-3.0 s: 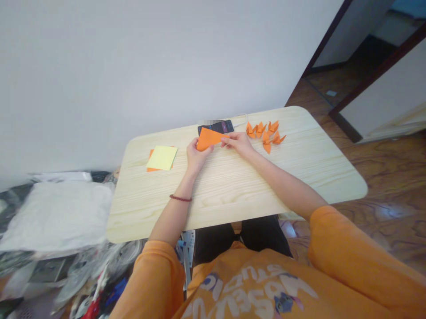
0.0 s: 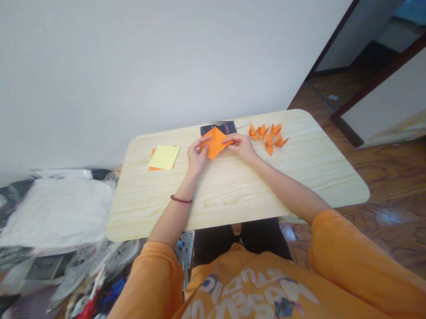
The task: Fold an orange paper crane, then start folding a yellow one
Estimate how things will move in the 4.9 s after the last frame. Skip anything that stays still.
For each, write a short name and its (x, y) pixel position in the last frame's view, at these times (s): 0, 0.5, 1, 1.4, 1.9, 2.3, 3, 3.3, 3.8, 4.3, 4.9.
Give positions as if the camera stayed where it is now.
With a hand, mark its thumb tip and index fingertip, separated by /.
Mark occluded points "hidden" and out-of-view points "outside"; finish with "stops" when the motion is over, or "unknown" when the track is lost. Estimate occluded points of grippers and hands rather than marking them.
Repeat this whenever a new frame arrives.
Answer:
left hand: (210, 144)/(210, 138) (213, 148)/(211, 140) (206, 147)/(210, 141) (210, 150)/(214, 145) (215, 151)/(214, 149) (213, 151)/(214, 150) (212, 150)/(216, 146) (211, 151)/(218, 150) (210, 152)/(217, 145) (213, 151)/(214, 136) (217, 148)/(216, 145)

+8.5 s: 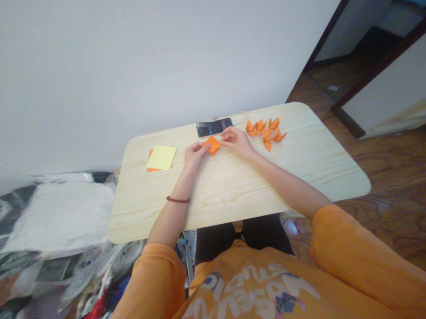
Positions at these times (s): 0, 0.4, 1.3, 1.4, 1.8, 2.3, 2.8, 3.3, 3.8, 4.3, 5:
left hand: (211, 145)/(208, 145) (210, 145)/(207, 144) (215, 144)/(213, 144) (214, 144)/(212, 143) (215, 145)/(214, 144) (214, 145)/(214, 145) (215, 145)/(214, 146) (216, 144)/(214, 146) (220, 146)/(214, 140) (211, 141)/(209, 138) (216, 144)/(211, 141)
right hand: (219, 144)/(222, 137) (219, 142)/(222, 137) (217, 143)/(217, 143) (217, 143)/(218, 144) (219, 143)/(218, 144) (218, 143)/(218, 145) (218, 143)/(220, 145) (217, 143)/(218, 144) (217, 143)/(217, 142) (217, 142)/(217, 135) (218, 141)/(220, 139)

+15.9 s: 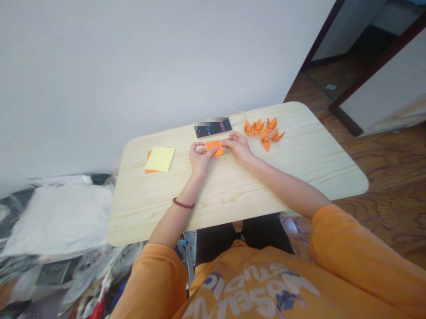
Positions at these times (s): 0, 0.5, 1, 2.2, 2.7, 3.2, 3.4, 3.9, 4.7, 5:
left hand: (219, 147)/(203, 145) (218, 147)/(200, 147) (222, 150)/(207, 148) (213, 144)/(209, 142) (212, 144)/(210, 139) (210, 146)/(209, 140) (211, 147)/(211, 143) (213, 148)/(214, 141) (210, 142)/(212, 139) (218, 147)/(217, 139)
right hand: (219, 141)/(232, 139) (218, 142)/(229, 138) (221, 141)/(232, 137) (223, 139)/(234, 136) (224, 140)/(234, 136) (220, 144)/(221, 142) (218, 148)/(219, 144) (221, 142)/(222, 140) stops

